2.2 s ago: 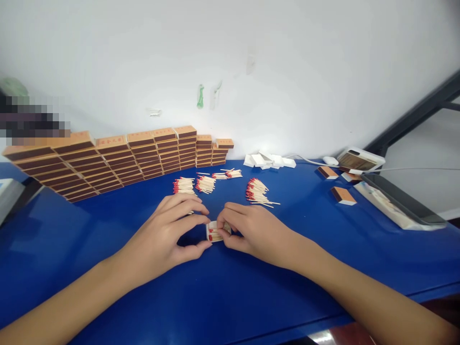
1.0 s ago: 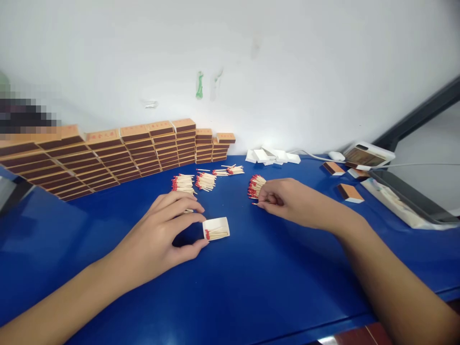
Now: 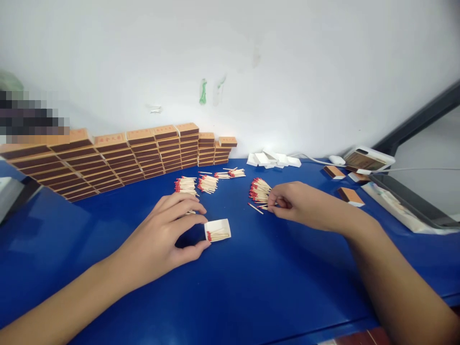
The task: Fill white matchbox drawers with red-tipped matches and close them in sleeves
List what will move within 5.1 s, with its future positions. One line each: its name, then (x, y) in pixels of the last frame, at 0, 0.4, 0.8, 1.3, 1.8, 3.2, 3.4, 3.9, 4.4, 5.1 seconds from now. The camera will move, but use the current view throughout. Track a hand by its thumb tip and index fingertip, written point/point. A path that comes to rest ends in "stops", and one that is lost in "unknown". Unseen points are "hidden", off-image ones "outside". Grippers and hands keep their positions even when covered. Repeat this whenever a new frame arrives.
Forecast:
red-tipped matches: (264, 206) (263, 208) (258, 201) (218, 230) hidden hidden hidden hidden hidden hidden
right hand: (274, 209)/(274, 214) (270, 212)/(273, 216) (257, 204)/(263, 207) (225, 231)/(225, 233) (250, 206)/(253, 209) (241, 215)/(246, 218) (244, 211)/(249, 216) (251, 197)/(251, 200) (248, 200)/(259, 205) (250, 214)/(256, 211)

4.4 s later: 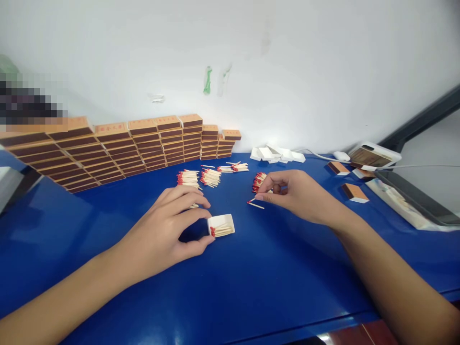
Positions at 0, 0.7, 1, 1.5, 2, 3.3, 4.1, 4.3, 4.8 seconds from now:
red-tipped matches: (256, 203) (253, 204) (249, 207) (222, 224) hidden hidden hidden hidden hidden
red-tipped matches: hidden hidden hidden (277, 199) (277, 199) (268, 202) (232, 217) (224, 224) hidden
right hand: (252, 194)/(262, 200) (254, 209)/(260, 206) (252, 206)/(259, 211) (225, 220)/(228, 222) (283, 191)/(284, 194) (274, 207)/(278, 209) (239, 220)/(242, 221) (234, 225)/(232, 227) (264, 200)/(270, 203)

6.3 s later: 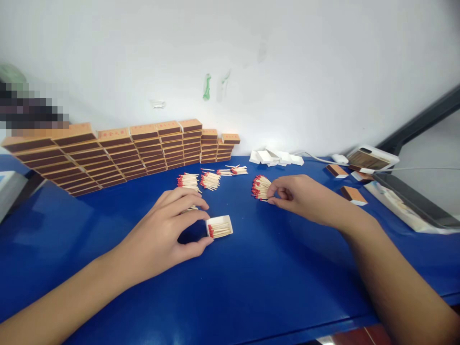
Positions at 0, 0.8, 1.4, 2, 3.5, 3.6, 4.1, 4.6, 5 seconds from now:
red-tipped matches: (267, 199) (265, 200) (231, 216) (223, 226) hidden hidden hidden hidden hidden
red-tipped matches: hidden hidden hidden hidden (261, 199) (256, 199) (221, 226) hidden hidden
right hand: (272, 199)/(270, 201) (270, 202)/(271, 206) (237, 219)/(242, 222) (235, 219)/(231, 220) (263, 200)/(269, 204) (257, 201)/(263, 206) (230, 225)/(227, 227) (266, 196)/(268, 200) (262, 200)/(265, 203)

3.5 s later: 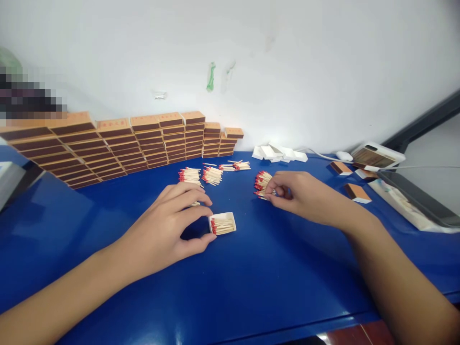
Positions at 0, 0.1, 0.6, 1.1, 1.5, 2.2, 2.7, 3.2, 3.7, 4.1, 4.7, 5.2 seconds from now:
red-tipped matches: (264, 196) (259, 195) (223, 222) hidden hidden hidden hidden hidden hidden hidden hidden hidden
red-tipped matches: hidden hidden hidden (264, 200) (264, 200) (262, 199) (263, 201) (264, 201) (259, 201) (225, 220) hidden hidden
right hand: (266, 197)/(272, 200) (261, 198)/(267, 203) (233, 221)/(230, 223) (270, 193)/(271, 197) (265, 196)/(268, 200) (265, 194)/(270, 198) (265, 197)/(270, 201) (264, 197)/(269, 202) (261, 202)/(268, 207) (228, 220)/(231, 222) (274, 192)/(273, 196) (265, 195)/(272, 199)

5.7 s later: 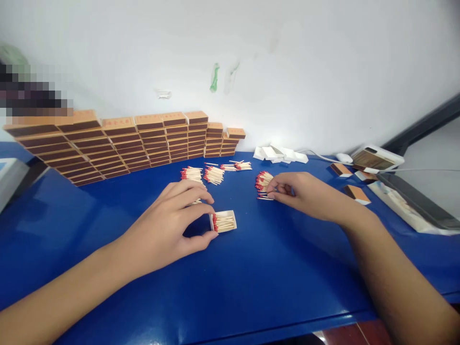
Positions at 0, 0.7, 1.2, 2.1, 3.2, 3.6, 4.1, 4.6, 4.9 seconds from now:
red-tipped matches: (265, 196) (242, 209) hidden hidden hidden hidden hidden hidden hidden
red-tipped matches: hidden hidden hidden (264, 193) (227, 215) hidden hidden hidden hidden
right hand: (269, 194)/(270, 196) (248, 207)/(251, 211) (239, 213)/(238, 216) (267, 192)/(271, 195) (233, 218)/(231, 220) (243, 215)/(242, 220) (239, 217)/(233, 215) (237, 213)/(233, 219) (232, 218)/(233, 222)

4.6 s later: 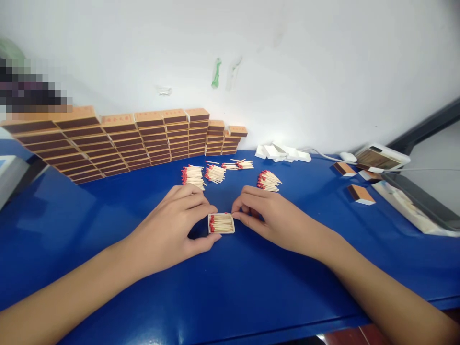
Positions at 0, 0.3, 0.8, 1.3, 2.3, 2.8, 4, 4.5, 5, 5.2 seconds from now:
red-tipped matches: hidden hidden hidden (272, 189) (269, 190) (242, 206) (225, 217) (224, 218) hidden hidden
left hand: (218, 234)/(219, 216) (219, 233)/(220, 213) (217, 231)/(219, 210) (214, 231)/(216, 207) (217, 232)/(219, 207) (222, 233)/(225, 207) (222, 236)/(224, 205) (221, 235)/(225, 205) (220, 234)/(223, 204) (216, 231)/(220, 202)
right hand: (238, 213)/(235, 218) (233, 218)/(234, 222) (251, 197)/(249, 200) (274, 190)/(272, 194) (270, 189)/(273, 194) (247, 205)/(249, 209) (235, 215)/(235, 218) (235, 213)/(232, 215) (247, 204)/(242, 205) (270, 186)/(269, 191)

